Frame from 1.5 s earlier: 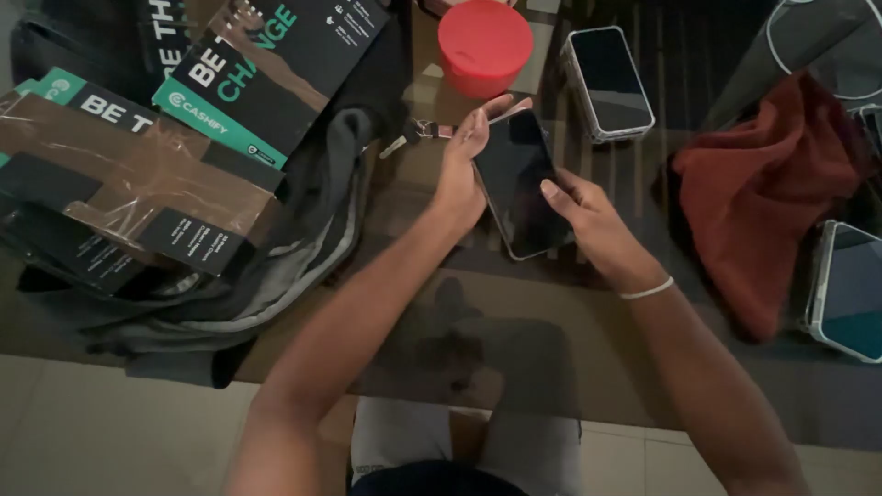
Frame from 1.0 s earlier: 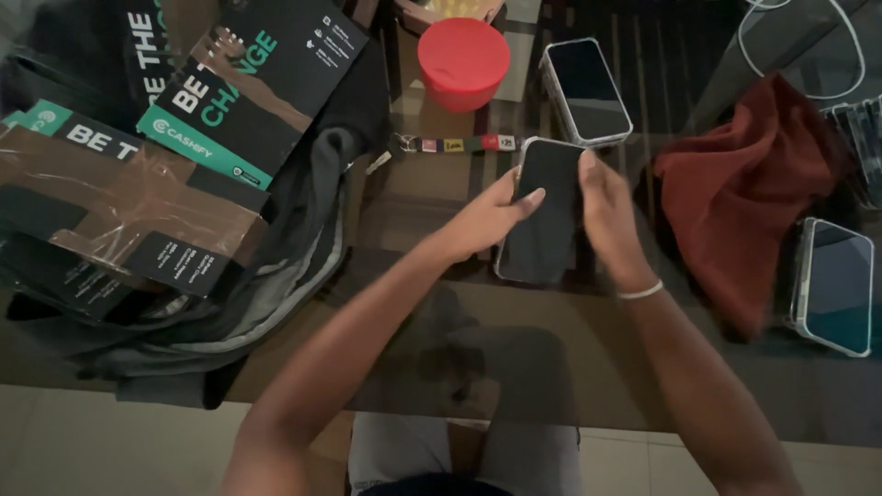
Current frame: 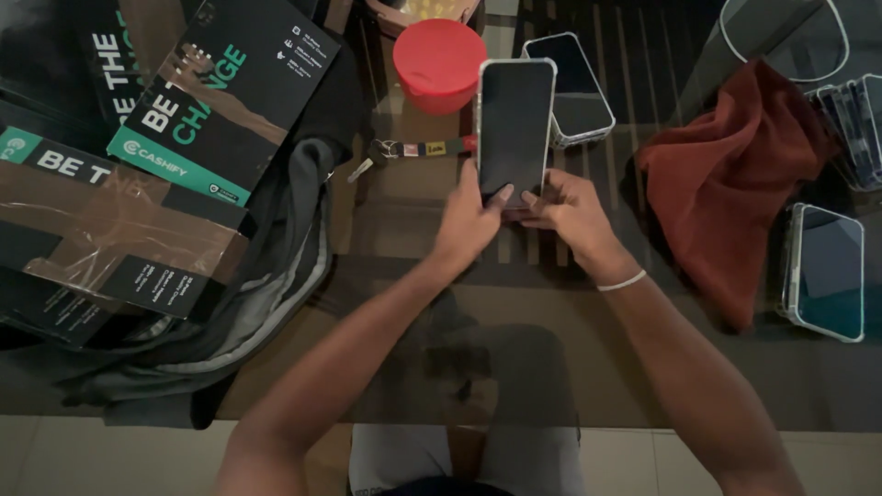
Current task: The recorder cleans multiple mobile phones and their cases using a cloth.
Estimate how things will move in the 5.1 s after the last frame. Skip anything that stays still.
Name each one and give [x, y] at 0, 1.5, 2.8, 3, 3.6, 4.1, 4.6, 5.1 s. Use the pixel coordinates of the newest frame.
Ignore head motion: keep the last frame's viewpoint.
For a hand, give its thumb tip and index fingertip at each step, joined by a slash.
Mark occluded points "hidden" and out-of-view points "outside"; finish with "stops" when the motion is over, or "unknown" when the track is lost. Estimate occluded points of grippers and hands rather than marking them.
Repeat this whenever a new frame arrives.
black-screen phone in clear case: [515, 134] [564, 96] stops
white phone: [830, 271] [830, 271] [500, 175] [516, 180] [514, 182] [504, 187] [483, 201] [475, 183]
clear phone case: [827, 273] [827, 273] [500, 175] [516, 181] [516, 175] [504, 187] [483, 201] [472, 183]
rust-red cloth: [726, 183] [726, 183] [726, 183] [726, 183] [726, 183] [712, 184] [568, 168] [547, 172]
left hand: [507, 189]/[485, 163] [545, 254]/[561, 228] [477, 182]/[485, 161] [488, 178]/[487, 145] [505, 172]/[487, 163] [458, 125]/[462, 122] [465, 122]/[464, 139] [441, 148]/[496, 151]
right hand: [526, 196]/[518, 184] [579, 186]/[587, 167] [511, 194]/[532, 133] [545, 168]/[539, 158] [526, 181]/[532, 170] [595, 130]/[609, 135] [561, 172]/[552, 150] [483, 216]/[479, 202]

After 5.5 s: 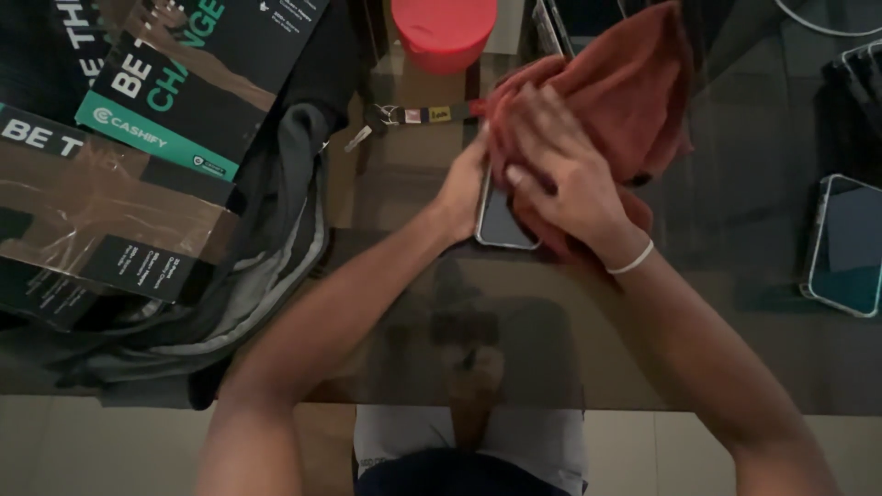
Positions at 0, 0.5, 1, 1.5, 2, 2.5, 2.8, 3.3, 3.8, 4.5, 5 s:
white phone: [506, 190] [513, 179] [550, 217] [526, 156] [525, 133] [500, 130] [555, 239] [595, 145] [526, 131] [515, 160] [508, 160]
clear phone case: [502, 190] [509, 179] [547, 217] [526, 156] [525, 133] [500, 130] [555, 242] [595, 145] [526, 131] [515, 160] [508, 160]
rust-red cloth: [599, 124] [602, 129] [636, 138] [634, 150] [617, 158] [603, 137] [624, 152] [663, 173] [620, 162] [596, 141] [574, 134]
left hand: [486, 124]/[529, 122] [495, 127]/[536, 130] [572, 187]/[591, 179] [491, 105]/[553, 116] [487, 91]/[561, 111] [453, 85]/[513, 89] [577, 211]/[592, 204] [580, 162]/[583, 118] [508, 117]/[516, 72] [497, 108]/[552, 118] [493, 118]/[540, 115]
right hand: [514, 167]/[512, 121] [527, 169]/[530, 107] [580, 127]/[587, 112] [528, 173]/[520, 123] [522, 189]/[502, 165] [560, 166]/[566, 132] [570, 221]/[567, 202] [771, 108]/[721, 84] [540, 165]/[529, 133] [527, 236]/[512, 229] [514, 235]/[509, 230]

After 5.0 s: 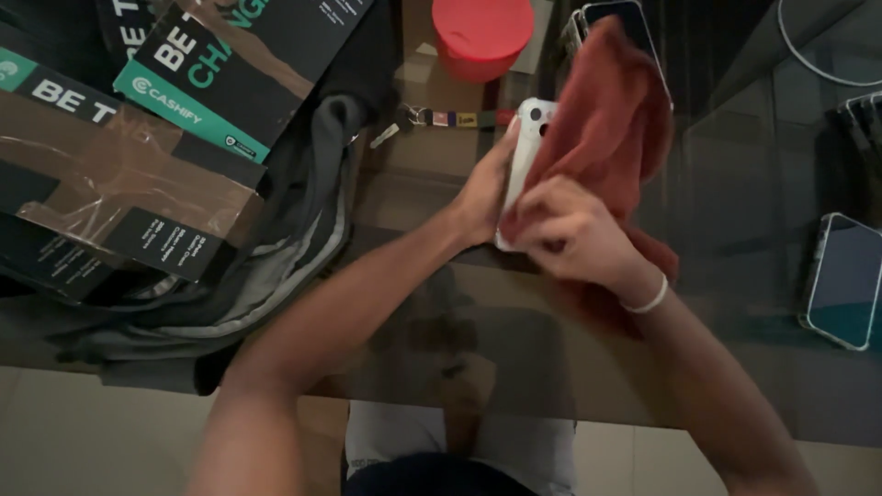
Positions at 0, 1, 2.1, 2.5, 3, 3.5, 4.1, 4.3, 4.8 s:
white phone: [526, 171] [542, 194] [578, 204] [600, 160] [518, 176] [524, 157] [570, 164] [577, 179] [578, 171]
clear phone case: [526, 171] [545, 193] [589, 213] [619, 164] [531, 180] [546, 162] [603, 175] [624, 172] [613, 166]
rust-red cloth: [599, 152] [636, 150] [701, 126] [635, 205] [584, 213] [623, 191] [778, 172] stops
left hand: [513, 127]/[558, 129] [526, 132]/[578, 150] [590, 225]/[618, 150] [601, 193]/[601, 145] [500, 123]/[521, 107] [475, 73]/[547, 72] [546, 97]/[577, 92] [589, 156]/[622, 111] [582, 151]/[596, 127]
right hand: [526, 246]/[523, 240] [549, 198]/[540, 172] [589, 201]/[577, 193] [680, 152]/[681, 111] [540, 205]/[563, 142] [582, 213]/[566, 216] [598, 152]/[601, 132] [579, 169]/[600, 142] [592, 167]/[600, 150]

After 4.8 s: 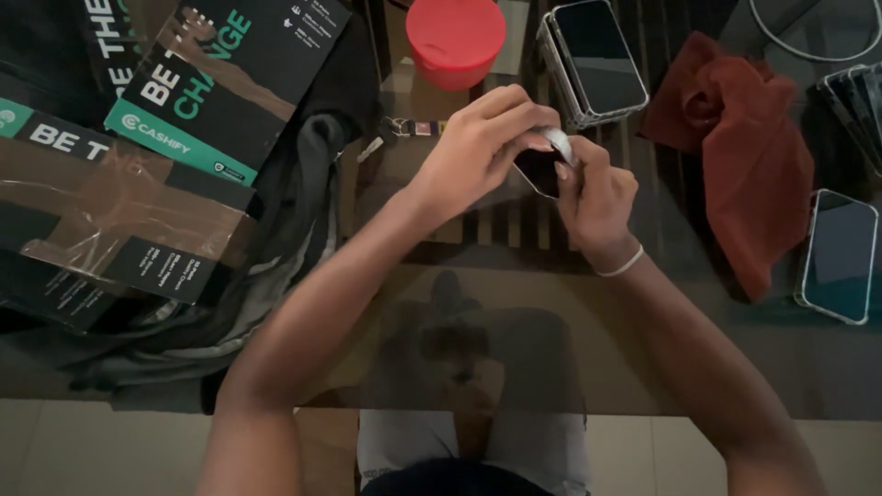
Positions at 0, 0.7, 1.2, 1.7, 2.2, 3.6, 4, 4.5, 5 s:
white phone: [544, 163] [535, 165] [548, 164] [563, 162] [504, 133] [508, 189] [562, 198] [554, 127] [553, 148]
clear phone case: [554, 149] [529, 133] [507, 129] [473, 191] [496, 117] stops
rust-red cloth: [737, 149] [737, 149] [737, 149] [737, 149] [737, 149] [576, 138] [614, 147] [654, 205] [656, 190]
left hand: [543, 143]/[552, 119] [531, 114]/[531, 117] [546, 102]/[533, 98] [517, 101]/[504, 103] [491, 117]/[530, 119] [526, 206]/[543, 146] [541, 245]/[579, 173] [539, 176]/[550, 100] [520, 188]/[559, 120]
right hand: [560, 158]/[566, 141] [562, 164]/[557, 147] [549, 167]/[569, 153] [608, 131]/[592, 117] [641, 106]/[663, 74] [512, 186]/[511, 132] [616, 117]/[633, 96] [546, 206]/[576, 181] [581, 182]/[615, 164]

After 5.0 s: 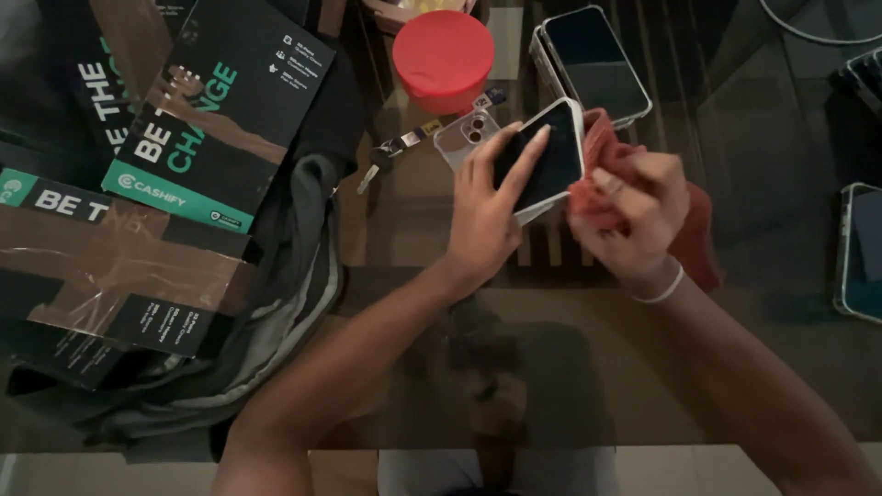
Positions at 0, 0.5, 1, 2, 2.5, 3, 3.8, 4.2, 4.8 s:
white phone: [540, 161] [501, 158] [505, 184] [491, 143] [511, 154] [500, 158] [472, 136] [450, 140] [484, 170]
rust-red cloth: [641, 200] [617, 204] [636, 171] [585, 235] [630, 212] [625, 188] [612, 218] [585, 205] [581, 233]
left hand: [513, 203]/[541, 135] [523, 196]/[535, 128] [539, 203]/[579, 174] [513, 162]/[512, 133] [534, 175]/[546, 145] [567, 219]/[575, 142] [477, 125]/[518, 120] [452, 119]/[485, 116] [502, 156]/[542, 163]
right hand: [571, 194]/[600, 175] [535, 206]/[551, 190] [625, 164]/[630, 141] [517, 223]/[522, 160] [544, 184]/[555, 174] [597, 156]/[608, 148] [504, 227]/[494, 204] [581, 168]/[579, 150] [503, 242]/[491, 216]

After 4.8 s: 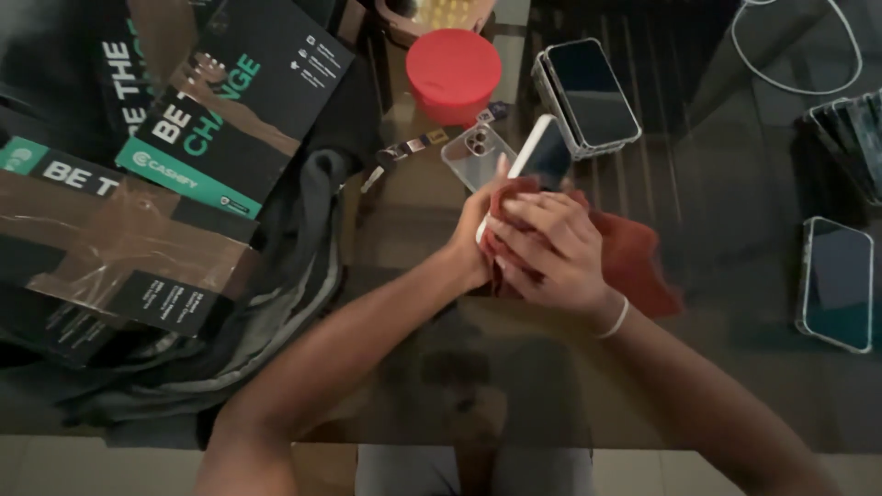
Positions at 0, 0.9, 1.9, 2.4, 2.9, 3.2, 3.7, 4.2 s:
white phone: [529, 176] [571, 276] [572, 265] stops
clear phone case: [481, 161] [481, 161] [480, 198] [496, 191] [521, 192] [515, 183] [547, 199] [551, 198]
rust-red cloth: [593, 248] [650, 238] [658, 237] [669, 231] [649, 206] [637, 224] [601, 233] [593, 254]
left hand: [501, 166]/[539, 177] [580, 252]/[572, 233] [462, 183]/[448, 127] [485, 155]/[478, 167] [505, 156]/[537, 155] [490, 136]/[547, 131] [549, 182]/[567, 149] [534, 178]/[554, 133]
right hand: [501, 251]/[494, 224] [602, 206]/[591, 207] [608, 201]/[624, 187] [618, 197]/[622, 176] [586, 164]/[592, 135] [521, 208]/[520, 186] [581, 150]/[597, 144] [556, 185]/[567, 175]

